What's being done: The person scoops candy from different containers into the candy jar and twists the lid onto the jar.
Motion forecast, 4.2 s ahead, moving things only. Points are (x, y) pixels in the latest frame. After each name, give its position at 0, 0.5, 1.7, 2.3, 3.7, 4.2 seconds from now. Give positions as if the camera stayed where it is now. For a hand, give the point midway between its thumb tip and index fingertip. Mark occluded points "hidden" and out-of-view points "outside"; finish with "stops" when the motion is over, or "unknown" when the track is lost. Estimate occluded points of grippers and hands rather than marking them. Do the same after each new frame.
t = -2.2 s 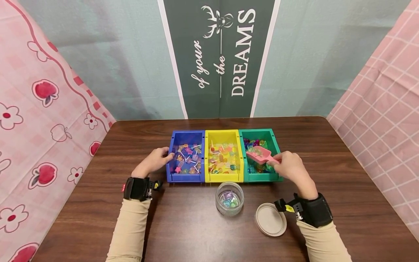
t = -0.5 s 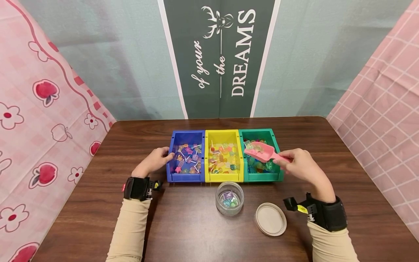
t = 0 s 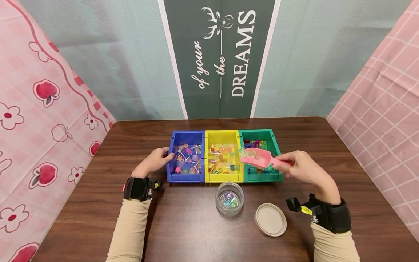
pink plastic scoop: (261, 159) (259, 169) (256, 186) stops
scoopful of pale green and pink candies: (249, 154) (246, 165) (242, 187) (242, 188) (229, 198) (229, 198)
right hand: (279, 167) (277, 177) (274, 191) stops

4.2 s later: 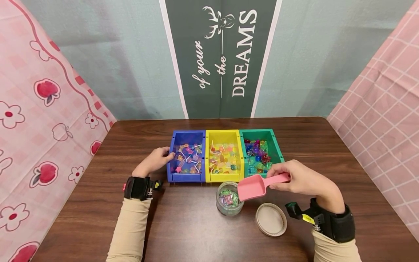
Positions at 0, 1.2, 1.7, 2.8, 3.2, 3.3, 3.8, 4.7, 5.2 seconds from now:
pink plastic scoop: (257, 186) (266, 180) (270, 164) (270, 163) (270, 164) (270, 164) (267, 158) (267, 164) (268, 164)
right hand: (274, 188) (284, 183) (286, 166) (283, 156) (281, 157) (280, 157) (278, 154) (280, 168) (282, 175)

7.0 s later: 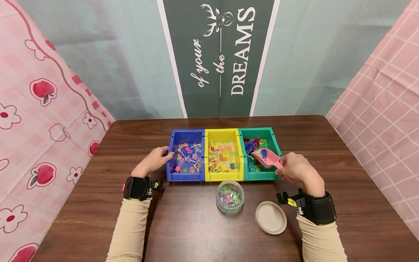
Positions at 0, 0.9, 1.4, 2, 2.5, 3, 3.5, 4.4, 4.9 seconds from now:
pink plastic scoop: (268, 159) (266, 157) (262, 161) (254, 183) (254, 185) (253, 184) (252, 184) (255, 186) (259, 186)
scoopful of blue and pale green candies: (261, 154) (257, 152) (248, 158) (240, 186) (240, 187) (240, 187) (228, 196) stops
right hand: (283, 175) (283, 170) (279, 170) (271, 186) (270, 186) (268, 185) (266, 185) (272, 187) (277, 187)

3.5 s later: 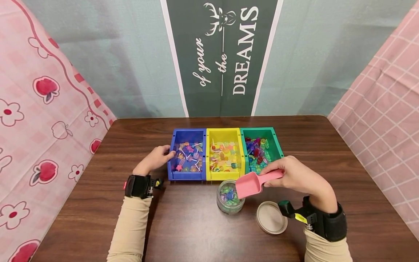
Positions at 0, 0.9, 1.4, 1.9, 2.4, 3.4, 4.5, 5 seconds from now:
pink plastic scoop: (253, 183) (256, 186) (260, 186) (265, 185) (270, 182) (275, 168) (272, 165) (270, 165)
right hand: (268, 184) (274, 187) (279, 187) (283, 186) (288, 184) (292, 170) (288, 165) (284, 160)

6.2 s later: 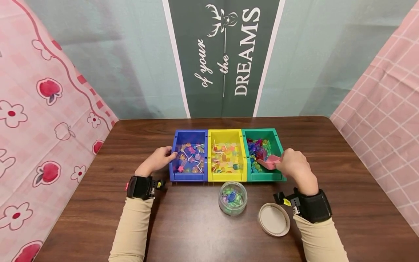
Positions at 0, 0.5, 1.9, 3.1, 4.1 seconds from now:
pink plastic scoop: (270, 162) (269, 161) (267, 158) (269, 154) (272, 151)
scoopful of red and blue candies: hidden (263, 157) (262, 154) (264, 150) (265, 147)
right hand: (285, 167) (282, 171) (277, 171) (278, 166) (283, 162)

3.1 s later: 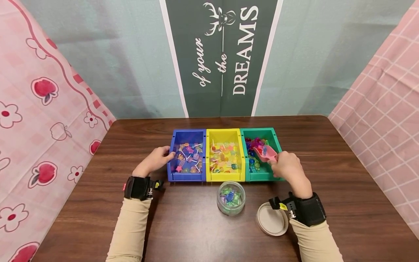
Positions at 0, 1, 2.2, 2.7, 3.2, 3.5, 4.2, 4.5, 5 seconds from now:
pink plastic scoop: (268, 154) (270, 150) (271, 152) (270, 154) (270, 156) (270, 159) (262, 176) (259, 182) (259, 185)
scoopful of red and blue candies: (263, 150) (263, 146) (263, 149) (262, 152) (261, 154) (259, 157) (250, 177) (247, 184) (247, 188)
left hand: (176, 156) (177, 156) (177, 156) (177, 147) (217, 170) (229, 189) (234, 197) stops
right hand: (277, 166) (281, 162) (286, 162) (288, 162) (289, 165) (288, 168) (279, 182) (277, 188) (276, 190)

